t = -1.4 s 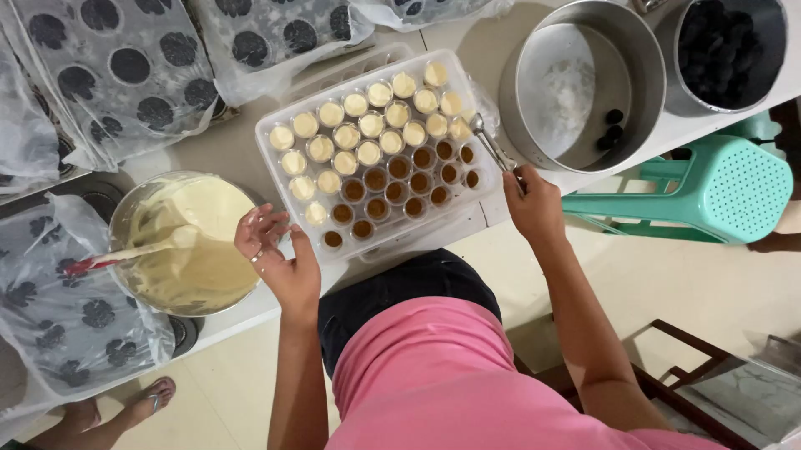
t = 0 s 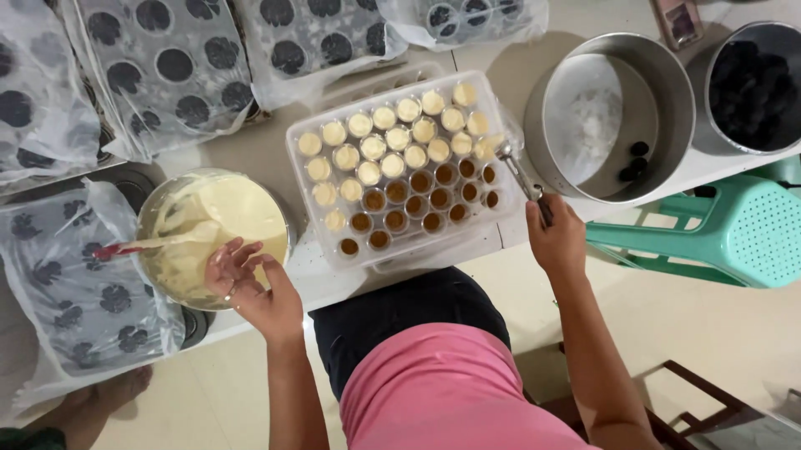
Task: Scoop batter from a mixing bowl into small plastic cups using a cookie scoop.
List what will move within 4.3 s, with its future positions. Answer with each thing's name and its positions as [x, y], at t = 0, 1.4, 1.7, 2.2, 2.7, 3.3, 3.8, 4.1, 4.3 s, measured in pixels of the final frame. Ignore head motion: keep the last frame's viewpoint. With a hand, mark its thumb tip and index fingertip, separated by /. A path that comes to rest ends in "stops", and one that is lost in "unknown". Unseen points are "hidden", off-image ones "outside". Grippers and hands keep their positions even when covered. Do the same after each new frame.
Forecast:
metal cookie scoop: [524, 183] [576, 176] [494, 183] [295, 199] [289, 223] [289, 233] [288, 227] [315, 256] [320, 269]
left hand: [267, 260]/[224, 250] [280, 256]/[222, 257] [240, 279]/[173, 287] [149, 369]/[79, 400] [78, 378]/[4, 398] [104, 341]/[29, 351] [120, 332]/[45, 335] [143, 323]/[71, 321] [153, 316]/[81, 313]
right hand: [530, 204]/[541, 200] [592, 186]/[552, 192] [513, 196]/[481, 206] [317, 210]/[328, 201] [298, 225]/[311, 236] [300, 237]/[310, 249] [324, 233]/[321, 240] [354, 260]/[329, 275] [352, 268]/[326, 289]

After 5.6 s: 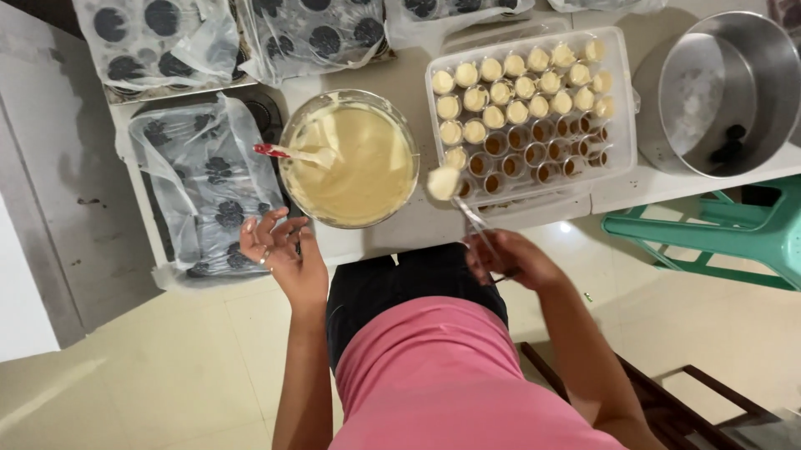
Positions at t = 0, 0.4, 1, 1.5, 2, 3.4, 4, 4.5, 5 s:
metal cookie scoop: [472, 221] [497, 216] [491, 209] [496, 211] [497, 200] [493, 205] stops
right hand: [502, 233]/[466, 244] [519, 238]/[507, 244] [507, 235]/[511, 226] [511, 237]/[516, 226] [514, 231]/[516, 222] [508, 234]/[517, 222] stops

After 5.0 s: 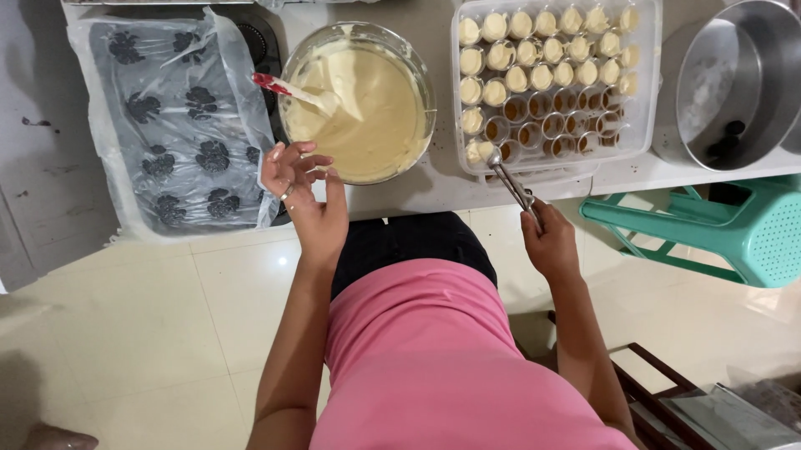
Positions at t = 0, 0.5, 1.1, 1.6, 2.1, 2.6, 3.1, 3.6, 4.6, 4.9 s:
metal cookie scoop: [513, 186] [513, 186] [513, 186] [514, 181] [511, 178] [510, 181] [511, 183] [499, 181] stops
right hand: [524, 213]/[534, 201] [525, 212]/[532, 203] [525, 213]/[533, 203] [526, 209]/[531, 202] [523, 206]/[529, 197] [521, 207]/[529, 196] [521, 210]/[527, 198] [509, 206]/[512, 197] stops

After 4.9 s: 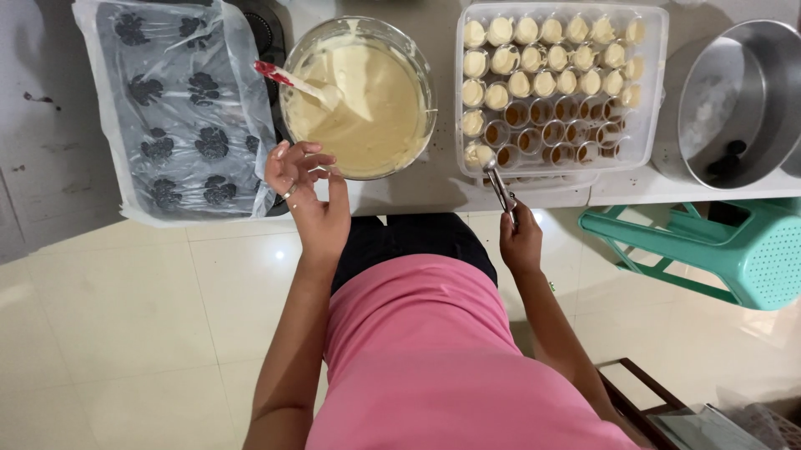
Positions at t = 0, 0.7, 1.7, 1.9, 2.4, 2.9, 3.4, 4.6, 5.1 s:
metal cookie scoop: [501, 189] [502, 192] [508, 191] [515, 192] [515, 192] [533, 195] [499, 176] [403, 126] [414, 134]
left hand: [334, 173]/[288, 143] [337, 173]/[289, 144] [336, 169]/[288, 138] [330, 167]/[279, 138] [327, 161]/[277, 131] [328, 166]/[281, 138] [324, 165]/[275, 137] [232, 156]/[166, 123] [240, 146]/[180, 105]
right hand: [506, 214]/[511, 202] [509, 216]/[515, 201] [514, 217]/[522, 201] [519, 219]/[525, 206] [520, 220]/[527, 208] [538, 222]/[530, 212] [511, 209]/[499, 203] [405, 108]/[413, 130] [448, 137]/[433, 156]

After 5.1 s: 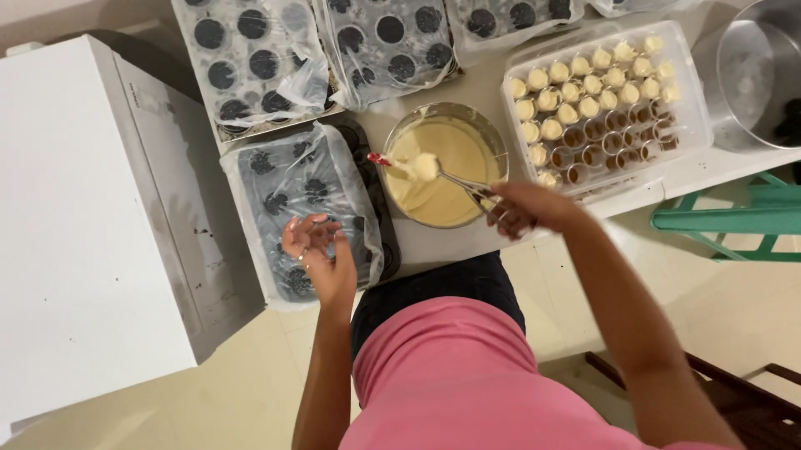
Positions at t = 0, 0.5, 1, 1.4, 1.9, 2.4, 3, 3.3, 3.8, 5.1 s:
metal cookie scoop: [467, 188] [483, 225] [476, 208] [479, 194] [473, 193] [456, 205] [460, 223] [471, 217] [484, 225] [467, 240]
red-handled spatula: [394, 165] [394, 165] [392, 172] [398, 181] [402, 172] [436, 163] [425, 159] [413, 168] [405, 198] [408, 164]
left hand: [340, 234]/[299, 217] [359, 229]/[330, 205] [379, 170]/[371, 168] [400, 184]/[394, 182] [405, 182]/[397, 175] [439, 169]/[430, 160] [428, 161]/[420, 153] [410, 168]/[399, 161] [384, 226]/[378, 217] [401, 172]/[390, 163]
right hand: [497, 182]/[487, 201] [508, 229]/[480, 250] [499, 216]/[474, 238] [503, 207]/[484, 222] [494, 193]/[466, 216] [472, 200]/[447, 226] [482, 220]/[463, 246] [498, 220]/[476, 249] [509, 222]/[482, 248] [491, 242]/[467, 268]

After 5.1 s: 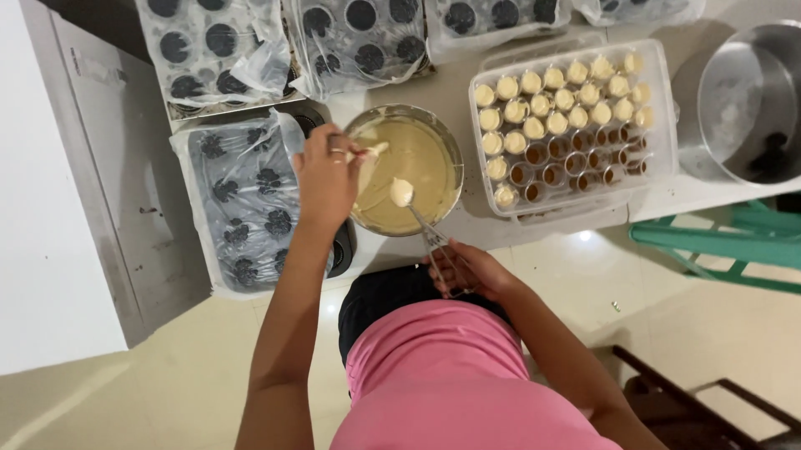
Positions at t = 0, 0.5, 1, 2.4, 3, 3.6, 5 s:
metal cookie scoop: [429, 235] [466, 232] [488, 224] [542, 190] stops
red-handled spatula: [364, 153] [378, 189] [412, 178] [412, 178] [412, 178] [395, 169] [383, 167]
left hand: [362, 159]/[351, 148] [379, 230]/[370, 223] [376, 195]/[361, 171] [413, 197]/[403, 177] [384, 199]/[369, 204] [385, 206]/[373, 195] [351, 190]/[334, 191]
right hand: [452, 238]/[427, 263] [492, 236]/[459, 256] [522, 232]/[476, 246] [552, 220]/[559, 219] stops

